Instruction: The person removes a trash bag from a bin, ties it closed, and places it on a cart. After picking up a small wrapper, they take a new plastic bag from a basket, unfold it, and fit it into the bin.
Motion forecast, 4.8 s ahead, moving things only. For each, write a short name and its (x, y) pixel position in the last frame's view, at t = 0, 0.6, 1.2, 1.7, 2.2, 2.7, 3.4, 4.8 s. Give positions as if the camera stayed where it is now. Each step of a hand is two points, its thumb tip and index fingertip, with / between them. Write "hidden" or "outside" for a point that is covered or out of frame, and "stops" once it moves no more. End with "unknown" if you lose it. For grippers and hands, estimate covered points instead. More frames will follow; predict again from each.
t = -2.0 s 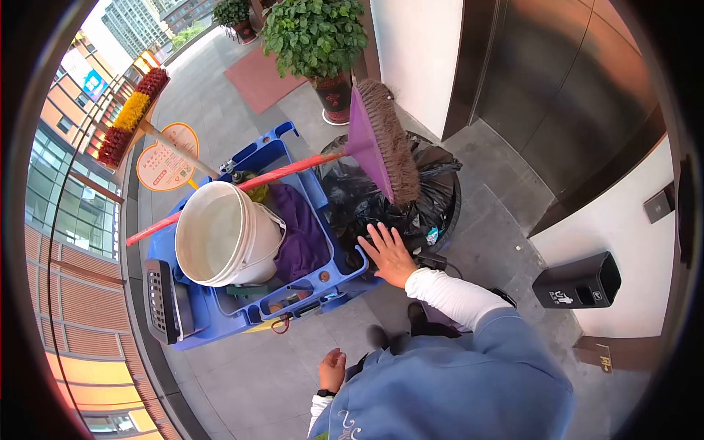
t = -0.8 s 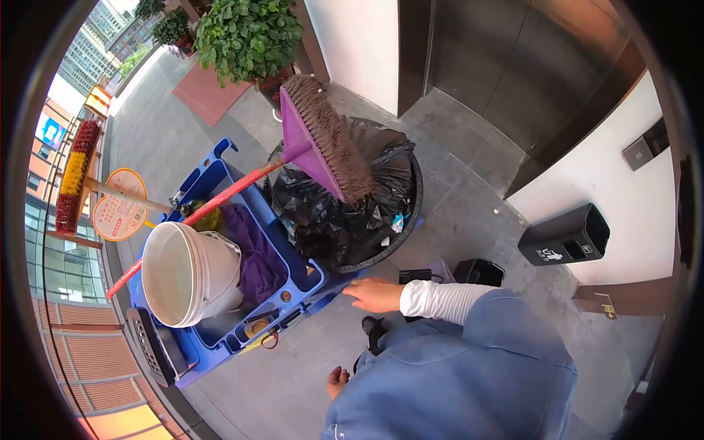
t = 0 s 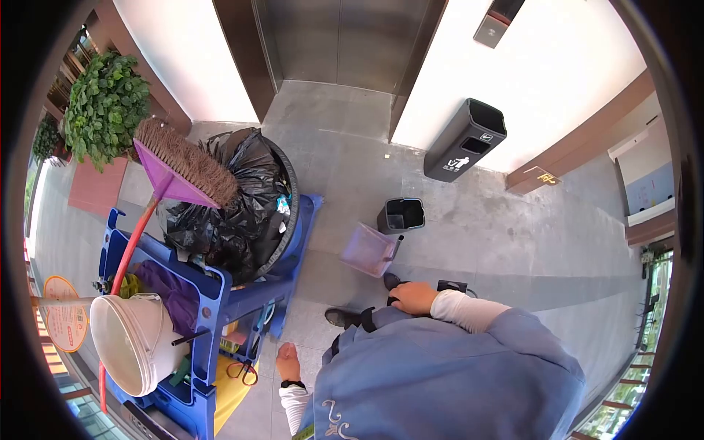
left hand: (293, 346)/(290, 344) (370, 325)/(364, 330) (346, 408)/(342, 408) (353, 419)/(355, 417) outside outside outside (122, 353)/(123, 351)
right hand: (397, 304)/(396, 297) (449, 229)/(443, 232) (374, 339)/(348, 339) (297, 406)/(292, 405) outside outside outside (123, 370)/(124, 361)

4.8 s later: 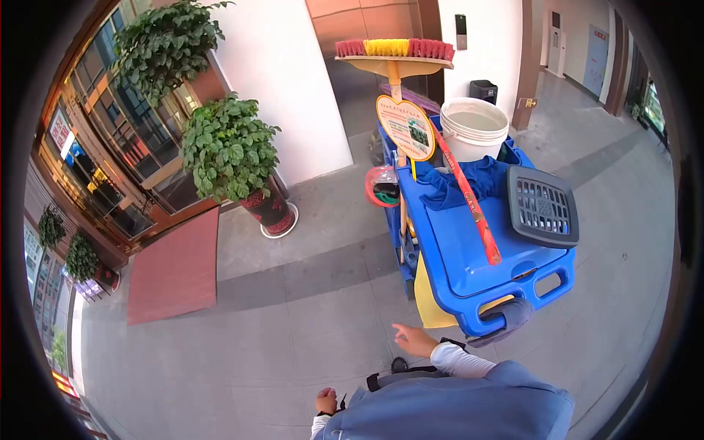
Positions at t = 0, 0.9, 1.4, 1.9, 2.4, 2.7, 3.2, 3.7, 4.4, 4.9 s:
clear plastic bag: hidden (377, 166) (383, 175) (390, 172) (381, 182) (382, 184) (358, 169) (328, 172) (327, 184) (326, 177)
clear plastic bag: hidden (301, 105) (311, 130) (322, 123) (309, 112) (310, 105) (285, 88) (272, 101) (267, 103) (263, 79)
left hand: (332, 390)/(331, 390) (278, 129)/(278, 123) (226, 112)/(218, 106) (200, 149)/(195, 149) (354, 189)/(360, 188) (357, 194)/(362, 204) (355, 175)/(365, 195) (328, 177)/(338, 178) (319, 172)/(325, 169) (294, 158)/(299, 157)
right hand: (397, 341)/(395, 325) (379, 189)/(384, 175) (385, 187)/(393, 175) (391, 180)/(394, 176) (385, 198)/(388, 201) (381, 212)/(382, 212) (355, 194)/(353, 194) (326, 201)/(330, 200) (353, 187)/(351, 186) (357, 174)/(355, 177)

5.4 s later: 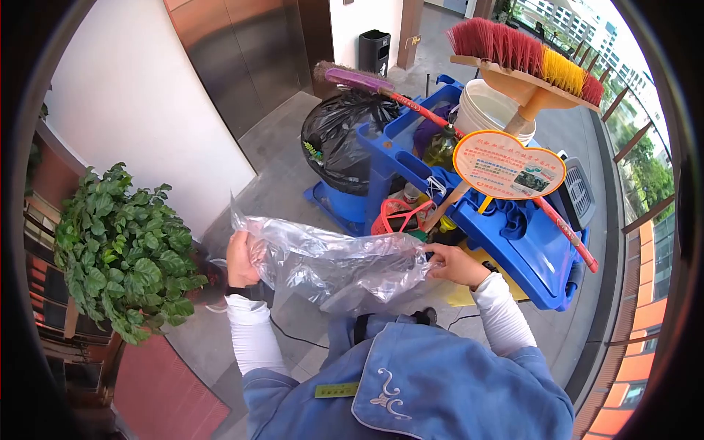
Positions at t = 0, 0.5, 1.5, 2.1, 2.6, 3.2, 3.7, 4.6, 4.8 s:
clear plastic bag: (368, 284) (396, 286) (317, 298) (358, 303) (476, 316) (453, 333) (389, 309) (416, 287) (431, 304)
clear plastic bag: (308, 255) (292, 259) (231, 266) (327, 316) (239, 295) (309, 280) (379, 262) (354, 224) (391, 183)
left hand: (246, 222)/(255, 225) (181, 229)/(186, 238) (165, 200)/(180, 199) (353, 287)/(351, 281) (171, 253)/(185, 249) (294, 332)/(288, 334) (342, 243)/(356, 245) (352, 229)/(356, 228) (378, 192)/(377, 178)
right hand: (430, 274)/(423, 253) (454, 263)/(452, 266) (355, 256)/(351, 263) (363, 266)/(373, 281) (515, 313)/(513, 296) (463, 351)/(464, 351) (390, 301)/(379, 274) (411, 293)/(407, 266) (431, 305)/(429, 284)

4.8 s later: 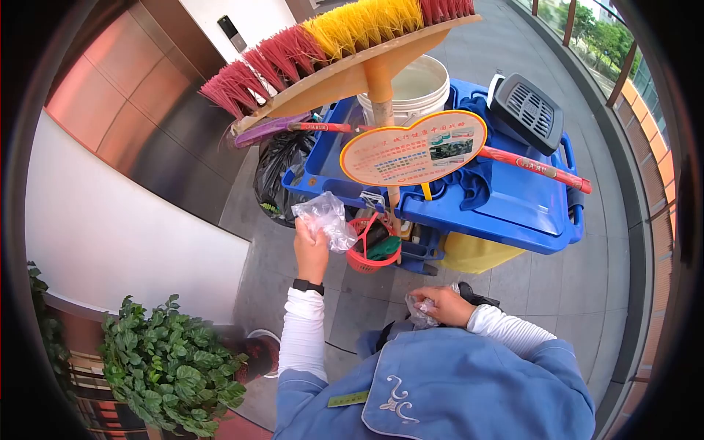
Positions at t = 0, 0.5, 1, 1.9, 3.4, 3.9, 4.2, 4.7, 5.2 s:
clear plastic bag: (422, 309) (438, 309) (489, 303) (621, 242) (594, 112) (559, 91) (547, 77) (539, 64) (545, 64)
clear plastic bag: (326, 220) (374, 236) (390, 240) (390, 240) hidden hidden hidden hidden hidden
left hand: (320, 233)/(313, 221) (354, 242)/(360, 242) (365, 259)/(362, 257) (618, 251)/(610, 227) (581, 108)/(585, 110) (535, 85)/(539, 83) (531, 71)/(534, 70) (533, 61)/(534, 61) (550, 62)/(549, 64)
right hand: (423, 310)/(412, 292) (450, 301)/(447, 294) (498, 294)/(497, 282) (631, 245)/(625, 242) (602, 113)/(599, 103) (569, 88)/(567, 90) (557, 78)/(545, 71) (549, 68)/(549, 70) (548, 61)/(551, 63)

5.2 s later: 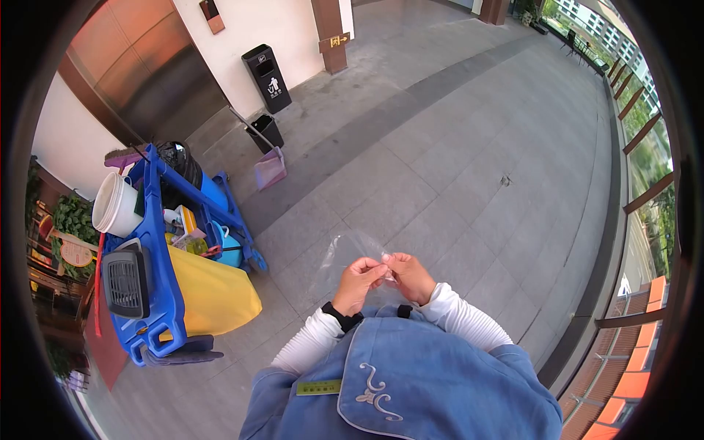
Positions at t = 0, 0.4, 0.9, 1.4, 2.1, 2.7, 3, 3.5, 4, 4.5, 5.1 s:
clear plastic bag: (352, 262) (381, 267) (355, 263) (394, 253) (339, 169) (314, 132) (291, 87) (251, 95) (248, 124) (269, 133) (257, 126)
left hand: (381, 266)/(380, 265) (337, 264)/(338, 267) (312, 257)/(313, 261) (375, 254)/(369, 244) (301, 173)/(299, 169) (292, 140)/(293, 141) (277, 98)/(277, 99) (256, 108)/(261, 108) (260, 121)/(264, 119) (268, 127)/(269, 129) (261, 128)/(263, 128)
right hand: (384, 260)/(389, 267) (426, 239)/(425, 242) (404, 253)/(411, 255) (428, 241)/(434, 235) (380, 158)/(378, 151) (343, 111)/(340, 110) (317, 75)/(310, 74) (261, 79)/(253, 81) (253, 114)/(248, 119) (269, 136)/(272, 137) (258, 121)/(255, 124)

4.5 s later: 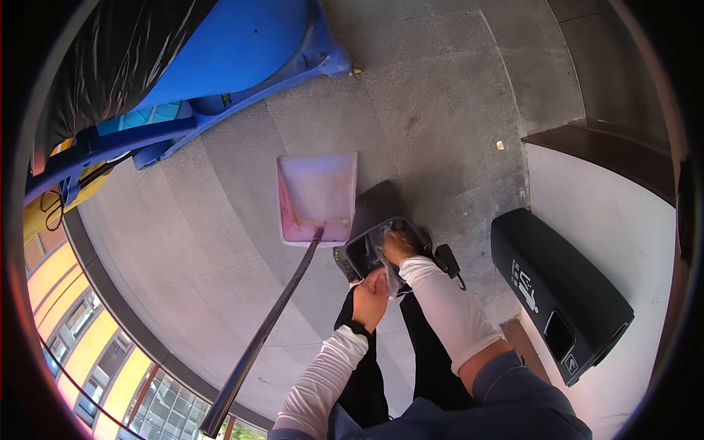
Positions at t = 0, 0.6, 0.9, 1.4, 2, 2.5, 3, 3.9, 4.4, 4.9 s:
clear plastic bag: (385, 253) (401, 257) (419, 258) (428, 238) (425, 243) (422, 248) (418, 246) stops
left hand: (381, 277)/(384, 271) (378, 269)/(378, 271) (391, 260)/(389, 256) (387, 222)/(387, 227) (389, 270)/(380, 256) (398, 286)/(394, 287) (399, 283)/(394, 286) (381, 274)/(385, 278) (392, 286)/(397, 287) (400, 289)/(399, 289)
right hand: (387, 243)/(388, 241) (413, 268)/(412, 254) (443, 249)/(445, 246) (463, 206)/(464, 210) (470, 258)/(476, 247) (453, 278)/(456, 275) (453, 274)/(457, 273) (454, 275)/(455, 275) (451, 279)/(453, 281) (450, 280)/(452, 282)

